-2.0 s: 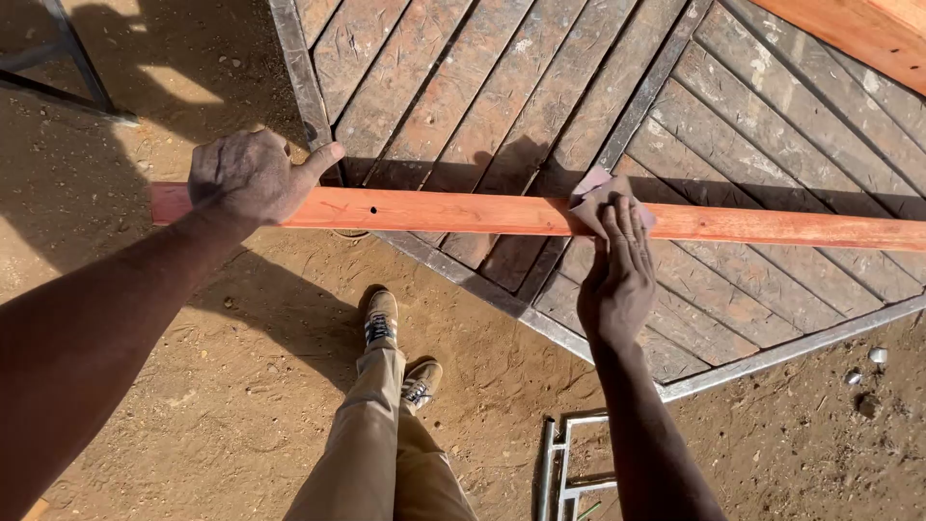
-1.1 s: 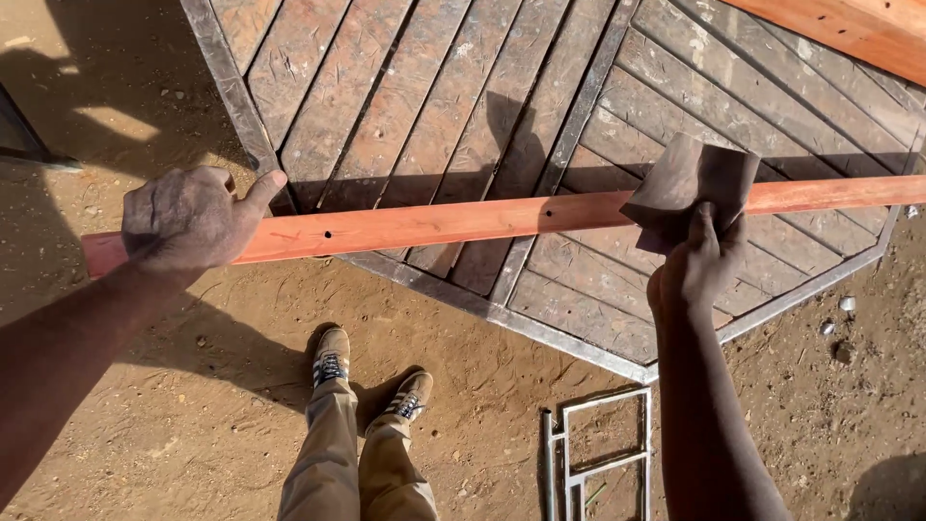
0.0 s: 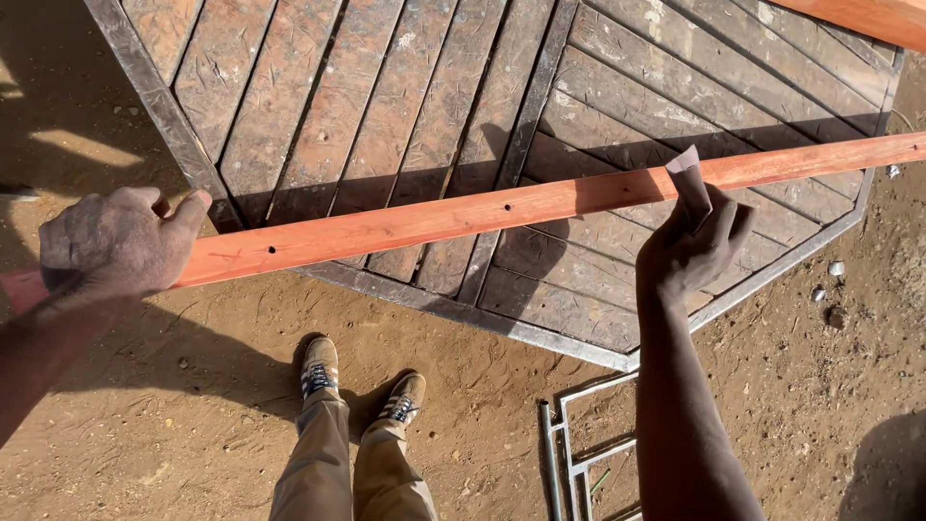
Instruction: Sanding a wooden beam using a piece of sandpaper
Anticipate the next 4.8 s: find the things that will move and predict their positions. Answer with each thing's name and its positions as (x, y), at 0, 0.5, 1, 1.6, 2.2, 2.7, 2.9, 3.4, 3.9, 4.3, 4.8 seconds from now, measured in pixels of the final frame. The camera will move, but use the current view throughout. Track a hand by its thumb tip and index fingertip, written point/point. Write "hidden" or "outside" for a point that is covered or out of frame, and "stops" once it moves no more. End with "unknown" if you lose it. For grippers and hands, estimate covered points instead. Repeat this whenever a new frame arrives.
long narrow reddish wooden beam: (564, 198) (556, 201) (570, 200) (608, 189) (585, 195) (612, 191) (577, 197) (583, 204) (542, 200) (526, 202) (507, 205)
piece of sandpaper: (690, 185) (602, 203) (678, 187) (573, 220) (621, 206) (567, 218) (619, 190) (447, 248) (435, 237) (402, 240) (342, 249)
left hand: (204, 194)/(167, 239) (206, 195)/(170, 228) (205, 195)/(175, 245) (201, 195)/(165, 246) (191, 194)/(148, 241) (194, 193)/(153, 244) (194, 196)/(150, 241) (209, 192)/(187, 230) (185, 187)/(158, 226) (189, 189)/(168, 222) (187, 186)/(173, 221)
right hand: (693, 187)/(699, 198) (613, 197)/(657, 206) (700, 168)/(682, 183) (586, 199)/(579, 225) (650, 182)/(627, 182) (587, 196)/(572, 210) (651, 172)/(622, 185) (468, 220)/(457, 263) (460, 220)/(460, 252) (424, 215)/(422, 261) (356, 235)/(352, 275)

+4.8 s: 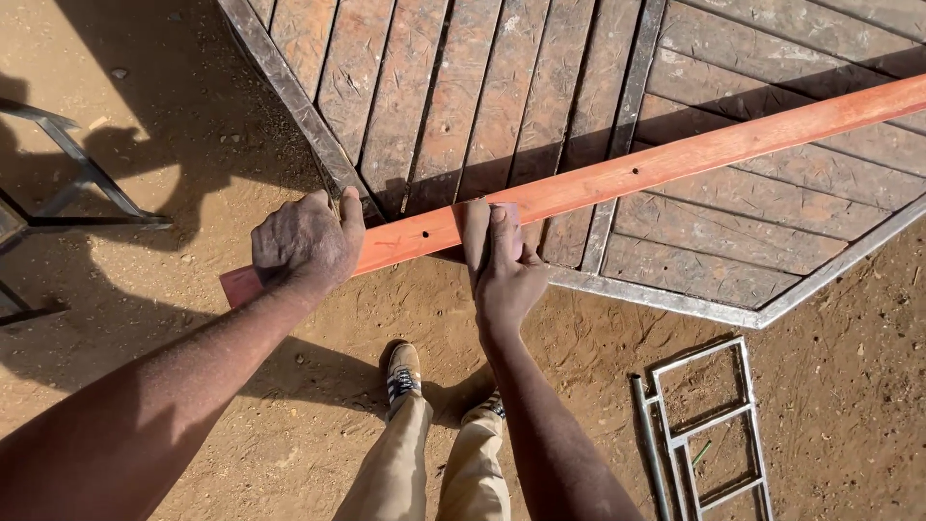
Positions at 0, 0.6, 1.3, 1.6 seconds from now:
long narrow reddish wooden beam: (637, 171) (647, 169) (624, 169) (611, 175)
piece of sandpaper: (482, 232) (517, 223) (408, 253) (497, 229)
right hand: (496, 217)/(491, 255) (540, 199)/(550, 245) (427, 236)/(433, 276) (504, 218)/(495, 261)

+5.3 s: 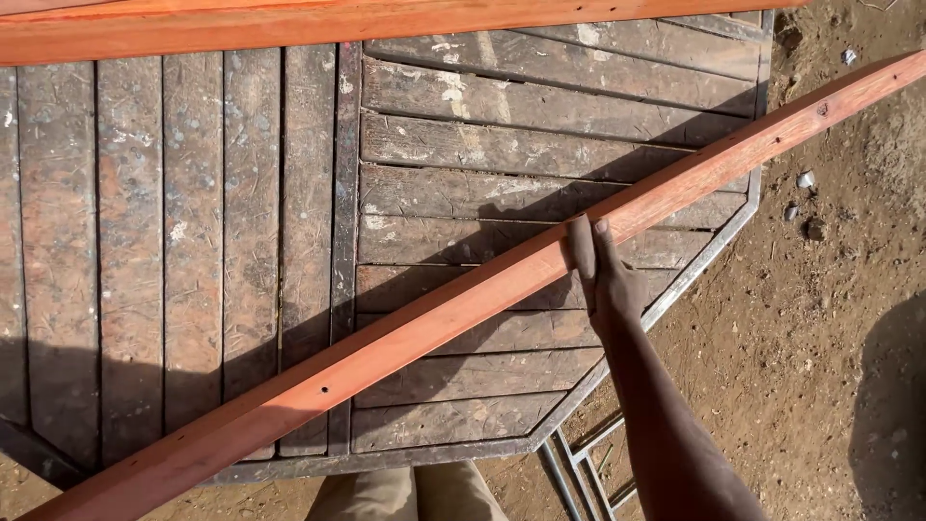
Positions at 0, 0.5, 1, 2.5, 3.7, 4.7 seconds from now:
long narrow reddish wooden beam: hidden hidden (506, 280) (593, 235) (571, 244) (568, 242)
piece of sandpaper: (582, 249) (535, 279) (527, 369) (758, 158) (647, 224) (724, 186)
right hand: (604, 235)/(596, 265) (554, 253)/(560, 300) (516, 338)/(538, 370) (730, 176)/(742, 153) (624, 211)/(621, 231) (711, 179)/(705, 185)

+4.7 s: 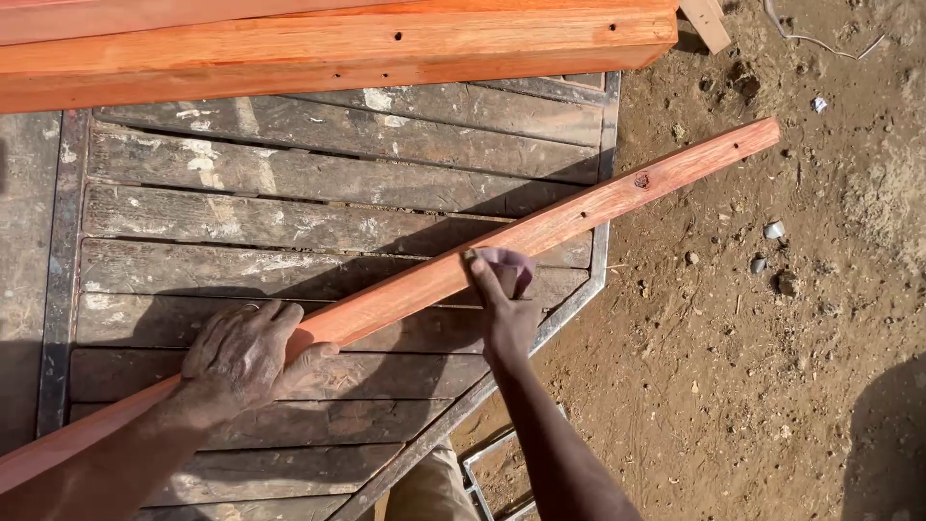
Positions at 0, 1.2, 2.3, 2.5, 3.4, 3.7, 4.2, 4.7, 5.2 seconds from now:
long narrow reddish wooden beam: (333, 326) (317, 343) (480, 257) (492, 253) (497, 259) (490, 255) stops
piece of sandpaper: (501, 271) (635, 214) (688, 181) (728, 146) (788, 128) (624, 186) (695, 171) (717, 169) (745, 152)
left hand: (324, 356)/(293, 325) (308, 370)/(289, 306) (471, 290)/(466, 246) (475, 281)/(470, 239) (486, 292)/(480, 242) (475, 284)/(474, 243) stops
right hand: (474, 264)/(490, 267) (614, 199)/(617, 243) (673, 170)/(641, 193) (705, 145)/(694, 176) (781, 108)/(756, 146) (601, 180)/(609, 223) (681, 161)/(663, 187) (705, 161)/(693, 166) (732, 144)/(718, 153)

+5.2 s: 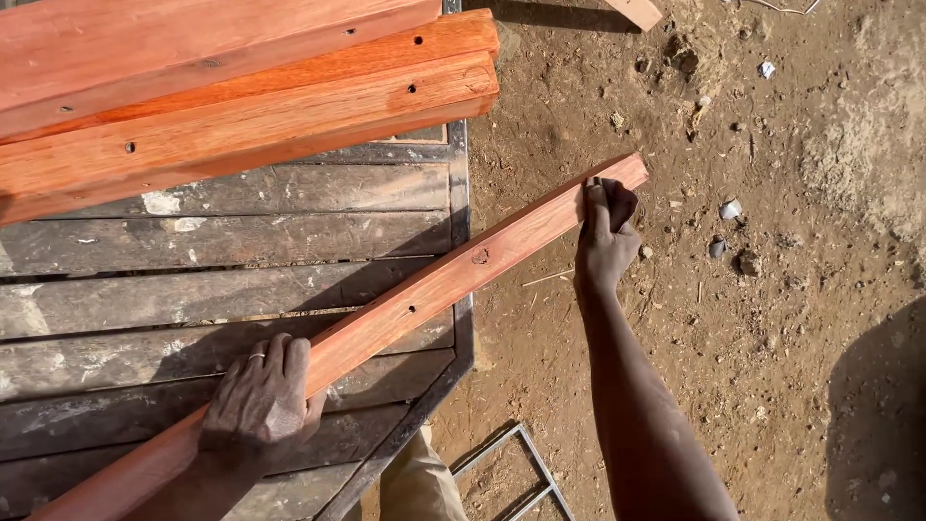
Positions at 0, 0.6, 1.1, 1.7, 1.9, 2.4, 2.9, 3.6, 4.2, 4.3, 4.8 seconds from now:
long narrow reddish wooden beam: (327, 359) (320, 350) (331, 352) (322, 360) (327, 354) (189, 443) outside outside outside outside outside
piece of sandpaper: (612, 204) (579, 229) (665, 160) (562, 211) (462, 259) (379, 402) outside outside outside (645, 512) (665, 433)
left hand: (312, 391)/(299, 361) (302, 389)/(289, 347) (318, 389)/(299, 342) (315, 392)/(300, 349) (316, 392)/(302, 353) (317, 383)/(294, 351) (219, 488)/(202, 422) outside outside outside (534, 462)/(524, 400)
right hand: (595, 196)/(587, 203) (565, 220)/(572, 256) (645, 140)/(640, 182) (531, 200)/(555, 227) (427, 253)/(476, 289) (347, 405)/(388, 414) outside outside outside/(612, 517) outside/(626, 500) (663, 442)/(659, 425)

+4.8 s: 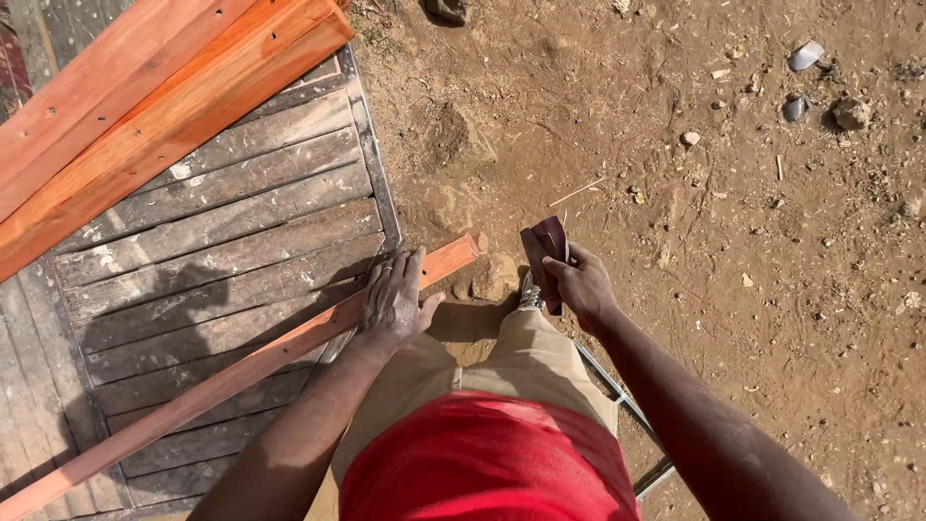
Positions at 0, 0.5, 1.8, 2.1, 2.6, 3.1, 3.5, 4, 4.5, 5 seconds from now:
long narrow reddish wooden beam: (231, 381) (259, 351) (265, 338) (269, 340) (275, 336) (280, 332) (280, 331) (276, 339) (253, 357) (168, 414)
piece of sandpaper: (546, 253) (467, 243) (468, 224) (469, 233) (467, 241) (471, 244) (470, 235) (469, 241) (465, 248) (491, 235)
left hand: (443, 300)/(421, 251) (452, 267)/(457, 237) (447, 263)/(449, 242) (448, 267)/(450, 239) (440, 261)/(444, 246) (447, 265)/(449, 240) (442, 264)/(447, 243) (436, 250)/(443, 244) (449, 266)/(444, 231) (333, 359)/(288, 332)
right hand: (540, 260)/(543, 249) (472, 269)/(469, 266) (470, 229)/(465, 222) (470, 275)/(464, 236) (478, 296)/(469, 260) (477, 279)/(476, 269) (471, 268)/(469, 240) (480, 290)/(479, 272) (461, 295)/(462, 259) (496, 212)/(483, 246)

